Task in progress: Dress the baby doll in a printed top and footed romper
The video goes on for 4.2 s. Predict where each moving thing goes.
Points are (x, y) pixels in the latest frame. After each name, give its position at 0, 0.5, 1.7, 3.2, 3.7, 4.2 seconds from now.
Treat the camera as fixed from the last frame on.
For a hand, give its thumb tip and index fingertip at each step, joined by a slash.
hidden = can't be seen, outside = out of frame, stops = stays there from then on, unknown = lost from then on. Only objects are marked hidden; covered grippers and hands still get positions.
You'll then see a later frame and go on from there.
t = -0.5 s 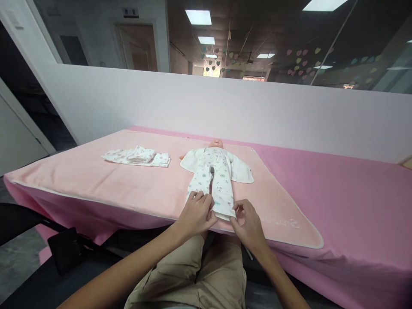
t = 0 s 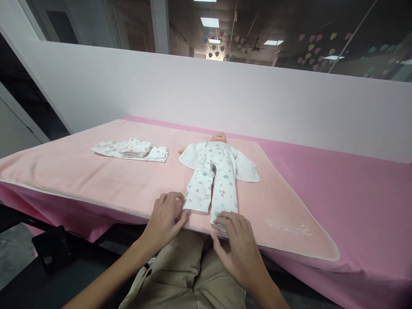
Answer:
baby doll: (217, 159) (217, 159) (217, 159) hidden (220, 151) (219, 151)
left hand: (186, 211)/(185, 202) (177, 213)/(180, 208) (205, 154)/(205, 152) unknown
right hand: (218, 232)/(215, 222) (209, 215)/(205, 214) (231, 160)/(230, 157) unknown

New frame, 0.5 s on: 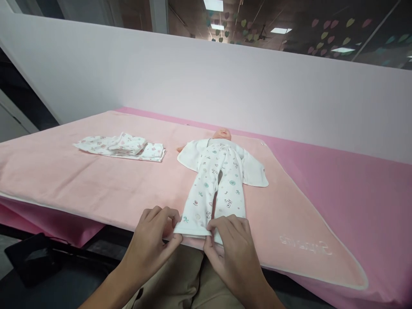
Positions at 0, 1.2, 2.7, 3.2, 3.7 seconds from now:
left hand: (174, 229)/(177, 223) (209, 155)/(208, 152) unknown
right hand: (213, 233)/(209, 233) (240, 163)/(239, 159) unknown

